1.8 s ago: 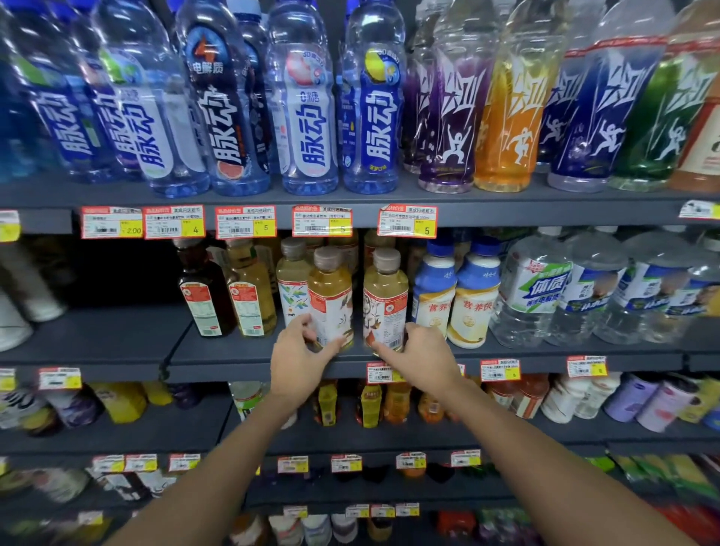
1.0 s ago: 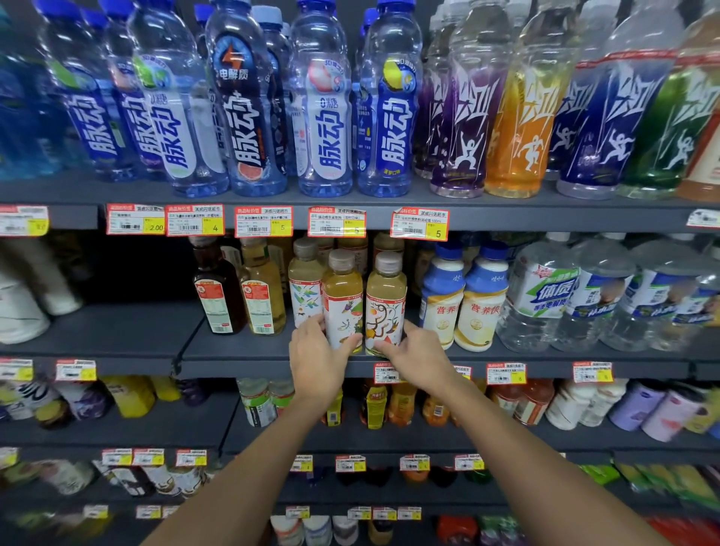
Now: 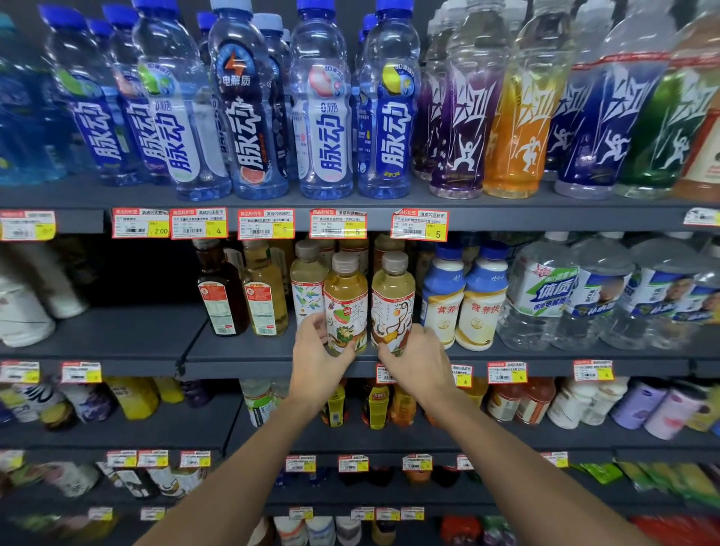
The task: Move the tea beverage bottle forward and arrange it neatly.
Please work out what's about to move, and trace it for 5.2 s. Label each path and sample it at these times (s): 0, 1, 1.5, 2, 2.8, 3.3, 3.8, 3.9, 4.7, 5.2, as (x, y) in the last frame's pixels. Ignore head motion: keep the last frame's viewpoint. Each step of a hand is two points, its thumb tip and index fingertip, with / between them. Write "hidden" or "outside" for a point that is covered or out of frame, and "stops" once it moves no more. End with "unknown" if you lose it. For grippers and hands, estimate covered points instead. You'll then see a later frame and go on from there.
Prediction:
pale Cha Pi tea bottle with blue figure label: (308, 286) (308, 286) (308, 286) (308, 286) (308, 286) (308, 286) (308, 286) (308, 289) (309, 299) (300, 302)
left hand: (358, 342)/(328, 315) (358, 345)/(335, 319) (364, 343)/(339, 322) (357, 344)/(334, 322) (358, 343)/(332, 322) (280, 323)/(260, 321) (281, 318)/(251, 331) (280, 318)/(252, 331) (281, 322)/(252, 331) (273, 332)/(251, 334)
right hand: (381, 342)/(405, 335) (392, 346)/(401, 339) (384, 342)/(408, 338) (397, 345)/(410, 356) (394, 346)/(411, 350) (336, 332)/(356, 350) (291, 321)/(324, 335) (293, 319)/(322, 334) (294, 337)/(329, 344) (296, 340)/(331, 324)

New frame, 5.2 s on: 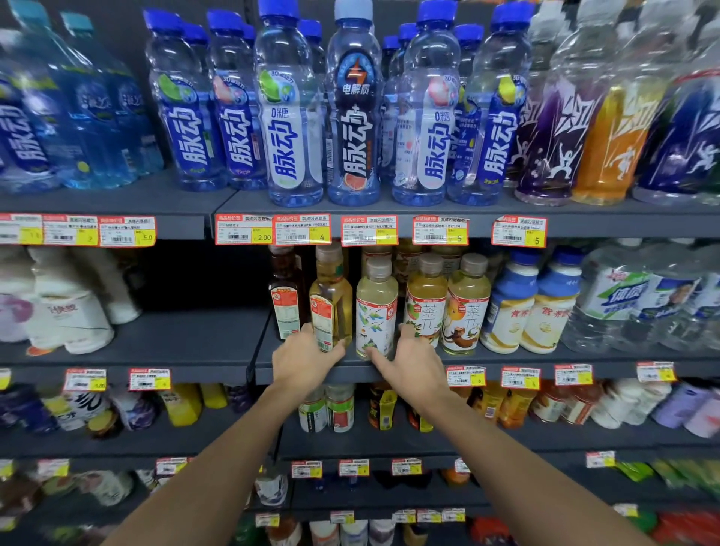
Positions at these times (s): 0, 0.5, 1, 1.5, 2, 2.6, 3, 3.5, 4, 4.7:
left hand: (343, 337)/(317, 339) (344, 337)/(318, 338) (343, 339)/(318, 338) (341, 339)/(318, 338) (341, 340)/(318, 339) (341, 340)/(320, 337) (342, 342)/(322, 337) (351, 336)/(320, 329) (363, 339)/(314, 330) (330, 350)/(329, 320)
right hand: (371, 344)/(400, 328) (348, 335)/(386, 327) (359, 341)/(392, 327) (373, 344)/(389, 326) (377, 350)/(396, 347) (362, 348)/(394, 353) (369, 349)/(394, 352) (380, 349)/(393, 351) (380, 347)/(393, 348) (362, 340)/(393, 352)

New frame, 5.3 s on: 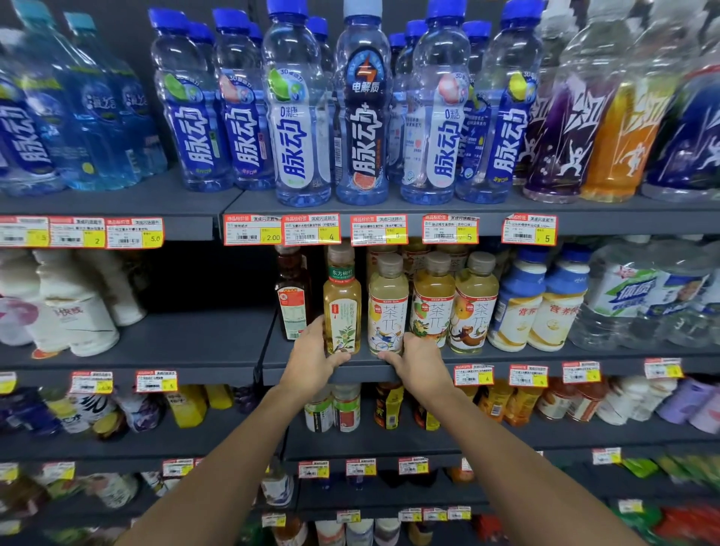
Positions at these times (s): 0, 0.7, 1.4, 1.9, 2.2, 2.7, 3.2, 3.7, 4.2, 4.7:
left hand: (349, 356)/(336, 321) (348, 352)/(334, 322) (348, 353)/(335, 324) (315, 334)/(290, 328) (318, 324)/(272, 314) (305, 341)/(285, 313) (315, 341)/(281, 303) (313, 349)/(292, 316) (303, 355)/(287, 327) (302, 352)/(289, 324)

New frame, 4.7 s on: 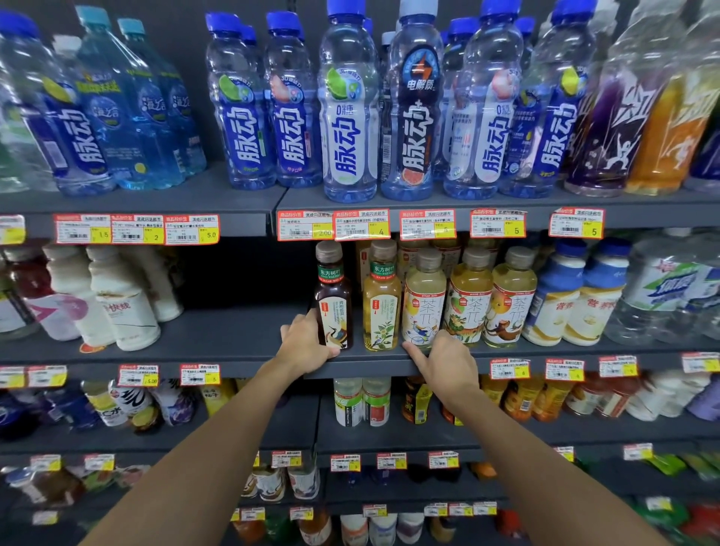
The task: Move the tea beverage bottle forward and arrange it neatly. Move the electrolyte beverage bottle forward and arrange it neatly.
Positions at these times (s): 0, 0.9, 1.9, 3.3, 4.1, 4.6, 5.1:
left hand: (338, 346)/(324, 319) (338, 346)/(324, 322) (355, 435)/(340, 421) (361, 419)/(353, 405) (363, 419)/(339, 394) (360, 435)/(341, 407) (362, 451)/(345, 411)
right hand: (407, 340)/(436, 349) (407, 341)/(436, 349) (383, 429)/(396, 413) (369, 424)/(386, 393) (366, 421)/(382, 401) (370, 430)/(385, 405) (369, 447)/(381, 405)

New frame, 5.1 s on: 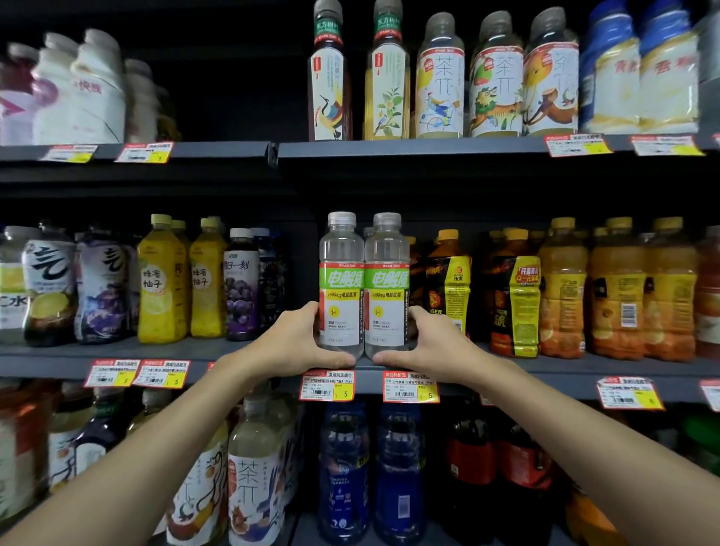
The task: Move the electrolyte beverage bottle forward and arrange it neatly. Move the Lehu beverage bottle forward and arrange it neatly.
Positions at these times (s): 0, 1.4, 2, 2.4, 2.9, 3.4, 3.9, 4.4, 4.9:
black and yellow Lehu bottle: (516, 293) (516, 293) (516, 293) (516, 293) (516, 293) (516, 293) (492, 292) (491, 293) (500, 295)
left hand: (358, 361)/(336, 315) (352, 360)/(340, 317) (350, 360)/(341, 317) (350, 359)/(340, 314) (352, 354)/(326, 301) (476, 327)/(448, 298) (469, 316)/(438, 316) (470, 317)/(432, 315) (473, 321)/(436, 316)
right hand: (371, 356)/(393, 316) (364, 357)/(380, 321) (363, 358)/(380, 320) (362, 357)/(376, 319) (385, 340)/(402, 308) (507, 316)/(539, 294) (489, 320)/(516, 315) (478, 320)/(513, 337) (495, 325)/(520, 333)

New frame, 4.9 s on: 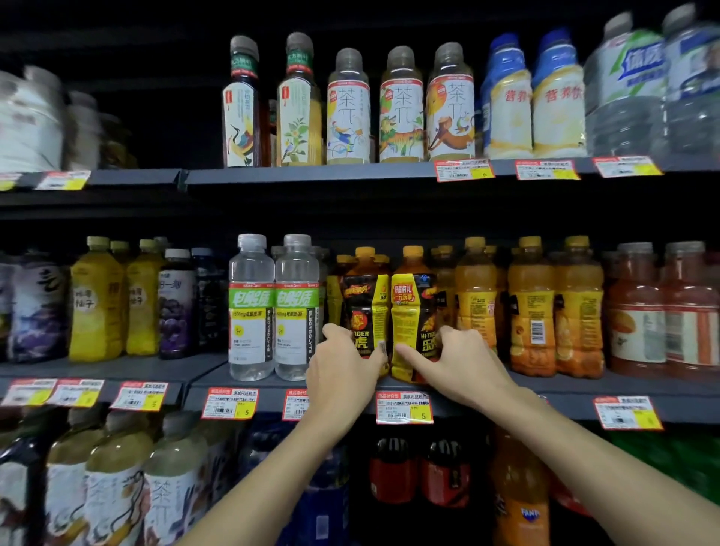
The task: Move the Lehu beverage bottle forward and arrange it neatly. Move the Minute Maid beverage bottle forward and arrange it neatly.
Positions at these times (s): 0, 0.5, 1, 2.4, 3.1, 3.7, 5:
black and yellow Lehu bottle: (364, 311) (364, 310) (356, 312) (343, 313) stops
black and yellow Lehu bottle: (413, 312) (411, 312) (403, 313) (391, 313) stops
left hand: (381, 338)/(347, 334) (381, 338)/(352, 336) (372, 343)/(340, 345) (356, 387)/(321, 337) (356, 380)/(319, 341) stops
right hand: (397, 342)/(431, 349) (398, 352)/(427, 348) (395, 357)/(414, 345) (381, 377)/(398, 338) (381, 375)/(398, 338) (378, 374)/(397, 337) (377, 375)/(398, 351)

